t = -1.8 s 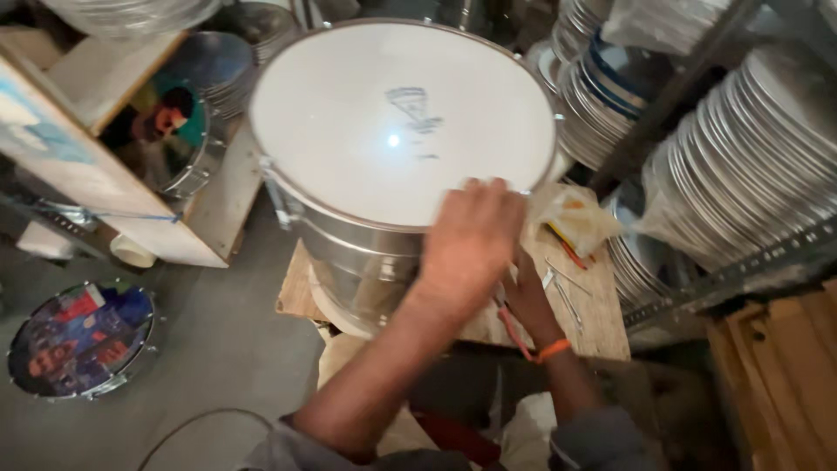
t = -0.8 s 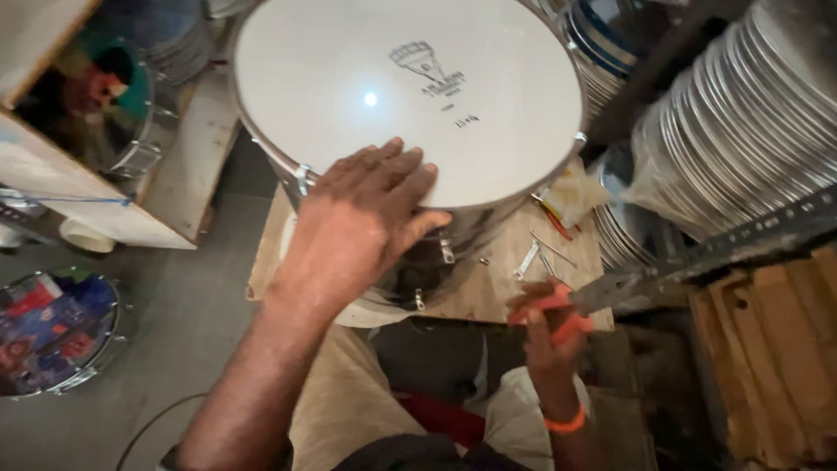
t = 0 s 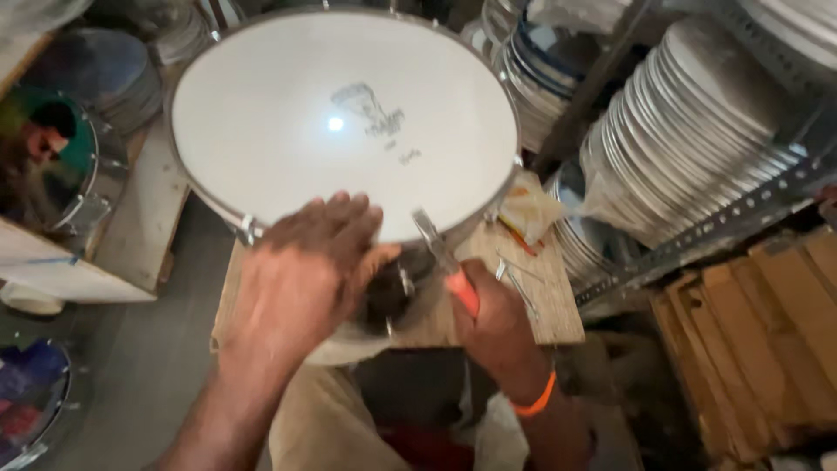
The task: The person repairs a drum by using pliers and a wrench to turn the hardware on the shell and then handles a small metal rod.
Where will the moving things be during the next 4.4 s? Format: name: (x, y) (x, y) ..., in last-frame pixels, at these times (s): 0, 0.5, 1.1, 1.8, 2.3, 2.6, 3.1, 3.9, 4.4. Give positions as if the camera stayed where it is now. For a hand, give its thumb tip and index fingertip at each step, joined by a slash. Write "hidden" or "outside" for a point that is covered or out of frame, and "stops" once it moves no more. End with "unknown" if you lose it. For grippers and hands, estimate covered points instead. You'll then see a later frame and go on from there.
red-handled pliers: (447, 266) (450, 250) (486, 333) (467, 304) (463, 296) (464, 305) (472, 301) stops
hooked metal tension rod: (524, 294) (524, 294) (524, 294) (524, 294) (524, 294) (524, 294) (524, 294) (593, 260) (500, 343)
left hand: (390, 250)/(371, 214) (382, 255)/(362, 227) (251, 275)/(232, 250) (283, 275)/(269, 282) (284, 276)/(270, 286) (284, 276)/(252, 261) (415, 224)/(400, 213) (409, 288)/(408, 273) (451, 390)/(450, 363)
right hand: (466, 292)/(466, 282) (460, 292)/(469, 286) (473, 353)/(484, 339) (466, 335)/(472, 300) (468, 321)/(471, 294) (467, 324)/(468, 300) (540, 303)/(546, 290) (591, 267)/(593, 261) (518, 356)/(510, 343)

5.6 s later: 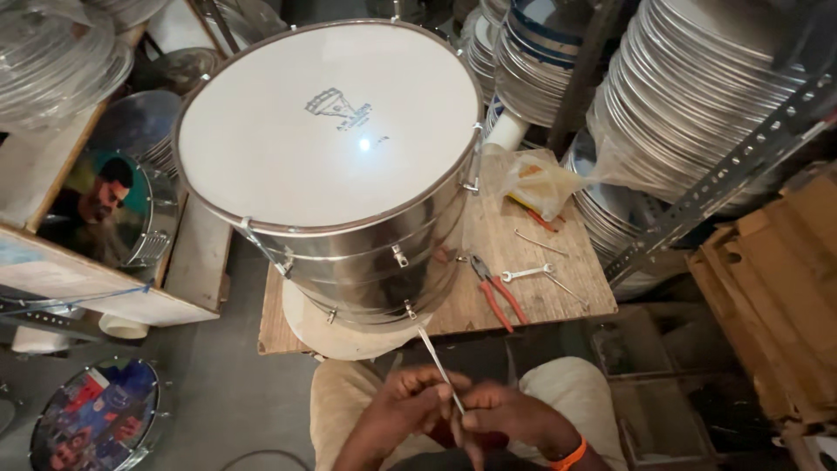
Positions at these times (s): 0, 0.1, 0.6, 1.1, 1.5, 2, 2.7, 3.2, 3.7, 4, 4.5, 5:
hooked metal tension rod: (439, 366) (439, 373) (432, 362) (437, 356) (455, 346) (453, 328) (445, 225) (429, 233) (418, 230) stops
left hand: (446, 391)/(455, 392) (449, 389)/(449, 396) (445, 370)/(439, 381) (439, 364)/(435, 380) (452, 371)/(433, 376) (438, 364)/(428, 364) (411, 360)/(408, 344) (395, 357)/(395, 344) (389, 225)/(370, 208) (402, 211)/(390, 211) (405, 212)/(405, 198) (415, 208)/(411, 198)
right hand: (462, 421)/(460, 439) (460, 421)/(459, 440) (456, 412)/(461, 434) (462, 406)/(462, 423) (457, 361)/(456, 347) (445, 342)/(447, 335) (428, 241)/(433, 234) (411, 241)/(417, 237) (407, 242)/(412, 235) (410, 241)/(417, 237) (417, 242)/(421, 232) (447, 314)/(446, 315)

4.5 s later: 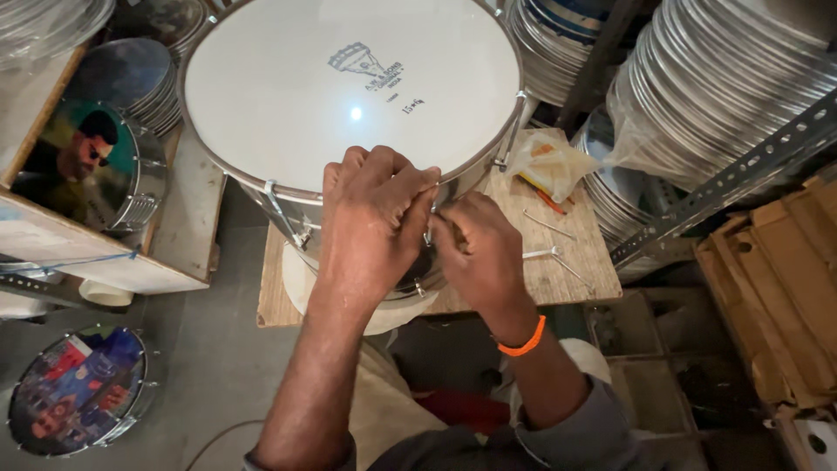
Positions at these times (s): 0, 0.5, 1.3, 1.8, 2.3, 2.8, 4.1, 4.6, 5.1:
right hand: (439, 222)/(444, 211) (458, 295)/(456, 296) (433, 251)/(438, 242) (427, 251)/(443, 240) (430, 254)/(435, 236) (434, 250)/(434, 238) (445, 240)/(545, 149) (442, 251)/(531, 163) (425, 259)/(455, 241)

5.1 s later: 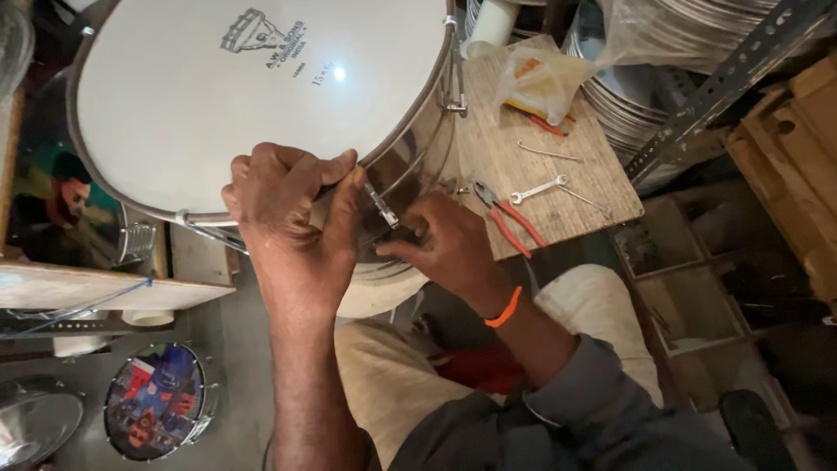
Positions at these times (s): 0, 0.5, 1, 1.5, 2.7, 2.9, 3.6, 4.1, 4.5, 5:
steel drum with white head: (272, 118) (272, 118) (272, 118) (272, 118) (272, 118) (272, 118) (264, 83) (246, 123) (257, 158) (252, 143)
hooked metal tension rod: (377, 200) (376, 203) (376, 211) (397, 223) (349, 198) (380, 154) stops
left hand: (364, 177)/(353, 167) (363, 178)/(349, 165) (357, 180)/(345, 169) (362, 185)/(343, 193) (312, 206)/(292, 177) (195, 221)/(128, 189) (240, 216)/(175, 193) (92, 236)/(94, 212) (184, 254)/(134, 242) (233, 242)/(176, 240)
right hand: (385, 248)/(411, 220) (380, 241)/(407, 222) (378, 245)/(400, 220) (392, 242)/(409, 232) (374, 237)/(393, 222) (401, 256)/(411, 212) (404, 255)/(436, 187) (466, 263)/(458, 245) (540, 285)/(528, 265) (534, 295)/(522, 275)

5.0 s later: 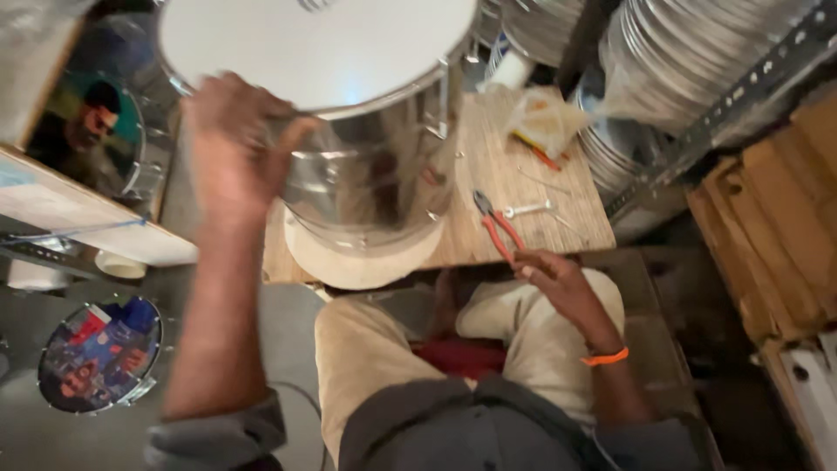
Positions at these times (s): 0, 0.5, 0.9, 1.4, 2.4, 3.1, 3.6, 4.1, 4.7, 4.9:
steel drum with white head: (327, 85) (345, 75) stops
hooked metal tension rod: (569, 225) (569, 225) (569, 225) (559, 210) (577, 207) (479, 273) (456, 278) (461, 284) (454, 284) (446, 281)
left hand: (320, 131)/(282, 116) (214, 138)/(213, 134) (297, 136)/(284, 128) (321, 76)/(313, 78) (301, 202)/(297, 190) (443, 272)/(459, 241) (442, 268)/(437, 275) (450, 275)/(438, 288) (442, 276)/(442, 282) (438, 270)/(430, 284)
right hand: (524, 270)/(516, 255) (501, 242)/(494, 229) (565, 245)/(564, 239) (577, 206)/(580, 197) (579, 204)/(577, 199) (474, 283)/(471, 294) (464, 284)/(454, 284) (462, 309)/(455, 305) (458, 311)/(455, 320) (453, 308)/(451, 317)

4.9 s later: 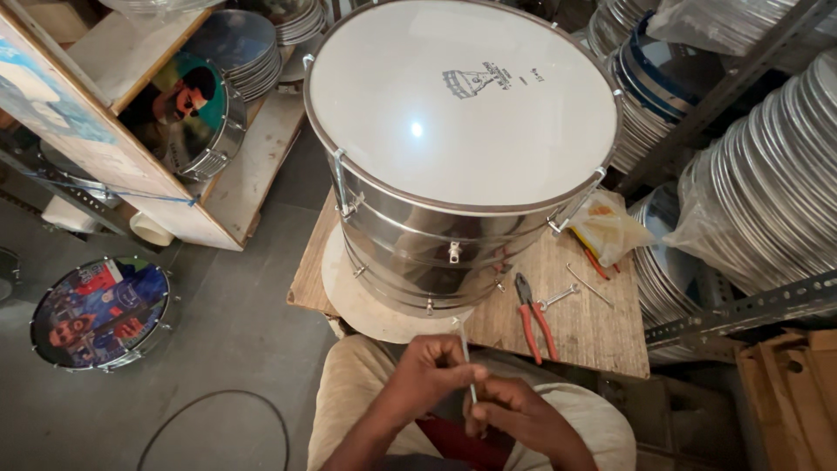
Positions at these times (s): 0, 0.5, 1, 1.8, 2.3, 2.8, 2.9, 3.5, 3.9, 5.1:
hooked metal tension rod: (466, 360) (459, 354) (463, 353) (450, 349) (445, 340) (491, 340) (496, 331) (507, 242) (482, 236) (503, 218)
left hand: (478, 367)/(464, 377) (471, 363)/(465, 371) (463, 362)/(465, 371) (460, 353)/(451, 364) (459, 350)/(436, 360) (477, 364)/(467, 353) (476, 360)/(470, 349) (446, 331)/(449, 317) (423, 327)/(427, 316) (489, 217)/(515, 192)
right hand: (478, 408)/(471, 415) (475, 403)/(467, 411) (485, 396)/(468, 404) (470, 391)/(464, 402) (487, 366)/(476, 362) (480, 348)/(493, 347) (487, 342)/(493, 333) (498, 249)/(505, 243) (477, 241)/(485, 238) (494, 232)/(504, 232)

